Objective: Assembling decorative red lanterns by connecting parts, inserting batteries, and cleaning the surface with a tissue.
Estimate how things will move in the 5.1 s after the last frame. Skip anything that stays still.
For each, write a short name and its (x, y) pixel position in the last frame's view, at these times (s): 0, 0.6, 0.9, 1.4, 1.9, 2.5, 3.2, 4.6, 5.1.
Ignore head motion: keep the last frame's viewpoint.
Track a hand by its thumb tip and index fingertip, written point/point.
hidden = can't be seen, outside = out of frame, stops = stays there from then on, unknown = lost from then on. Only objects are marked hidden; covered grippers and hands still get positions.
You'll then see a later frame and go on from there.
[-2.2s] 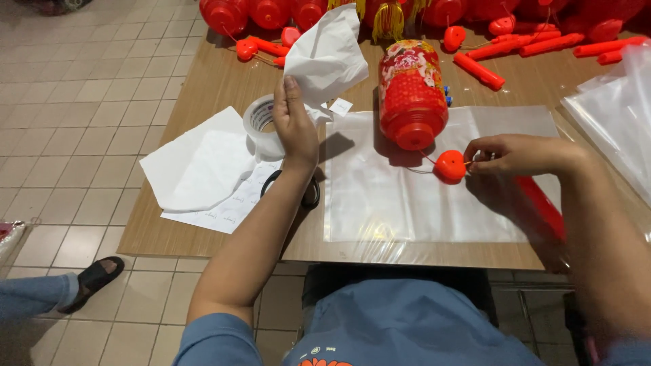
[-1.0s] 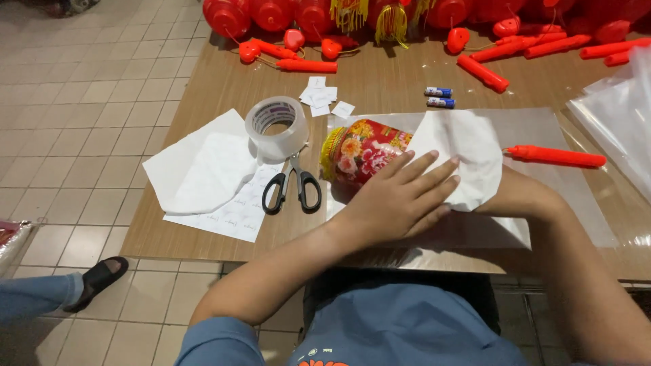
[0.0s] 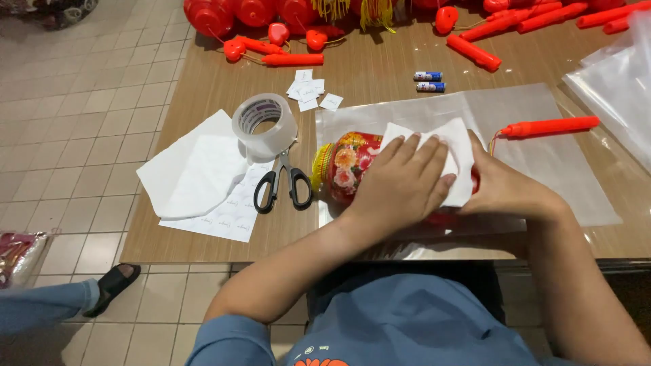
red decorated lantern with yellow tassel: (374, 171) (411, 166) (376, 162) (398, 160) (370, 144) (391, 156) (388, 148) (372, 144) (375, 136)
white tissue: (439, 155) (403, 135) (425, 144) (385, 131) (422, 136) (390, 127) (352, 114) (426, 126) (449, 145)
left hand: (447, 175)/(439, 144) (413, 147)/(408, 124) (432, 162)/(432, 132) (386, 134)/(382, 114) (431, 172)/(439, 132) (400, 140)/(403, 114) (340, 106)/(345, 107) (432, 156)/(438, 136) (447, 188)/(446, 182)
right hand: (441, 209)/(436, 145) (424, 206)/(430, 133) (440, 172)/(426, 138) (427, 178)/(427, 127) (433, 151)/(426, 128) (425, 181)/(418, 139) (440, 173)/(435, 126) (421, 196)/(427, 123) (436, 198)/(430, 144)

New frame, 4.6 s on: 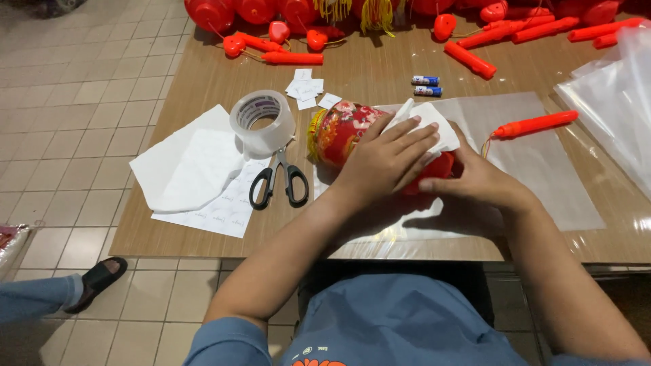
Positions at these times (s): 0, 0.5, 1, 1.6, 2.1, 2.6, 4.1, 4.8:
red decorated lantern with yellow tassel: (371, 142) (374, 135) (393, 150) (407, 123) (443, 85) (422, 73) (359, 96) (400, 128)
white tissue: (425, 126) (447, 145) (382, 111) (294, 93) (296, 101) (220, 149) (212, 153) (212, 153)
red lantern handle stick on a string: (536, 125) (536, 125) (536, 125) (536, 125) (536, 125) (536, 125) (452, 120) (451, 139)
left hand: (430, 157)/(436, 137) (444, 188)/(443, 181) (387, 139)/(387, 137) (276, 64)/(272, 94) (288, 74)/(292, 73) (207, 105)/(196, 105) (355, 111)/(341, 66) (387, 143)/(378, 96)
right hand: (418, 196)/(426, 124) (431, 199)/(427, 145) (425, 197)/(424, 119) (445, 174)/(458, 104) (454, 141)/(499, 83) (451, 132)/(473, 75) (444, 111)/(430, 109) (399, 169)/(415, 107)

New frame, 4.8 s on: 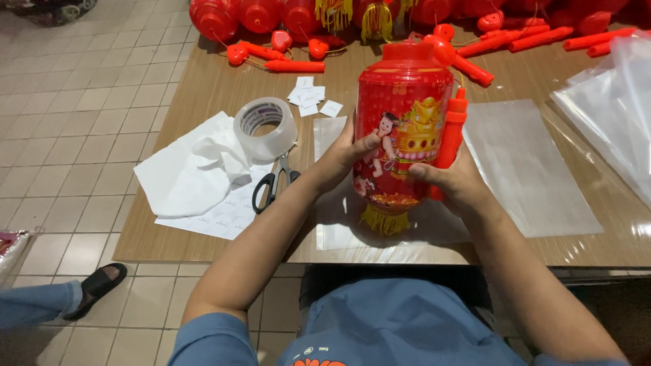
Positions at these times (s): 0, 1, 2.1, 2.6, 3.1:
red decorated lantern with yellow tassel: (400, 132) (606, 131) (586, 124) (605, 137) (595, 146)
clear plastic bag: (470, 171) (445, 179) (395, 143) (389, 137) (390, 137)
red lantern handle stick on a string: (450, 142) hidden hidden hidden (622, 217)
left hand: (387, 146)/(378, 101) (348, 134)/(338, 129) (390, 33)/(421, 4) (475, 217)/(471, 178) (454, 191)/(464, 171)
right hand: (399, 171)/(414, 112) outside/(639, 98) (622, 161)/(622, 112) (650, 171)/(629, 117) (628, 181)/(624, 140)

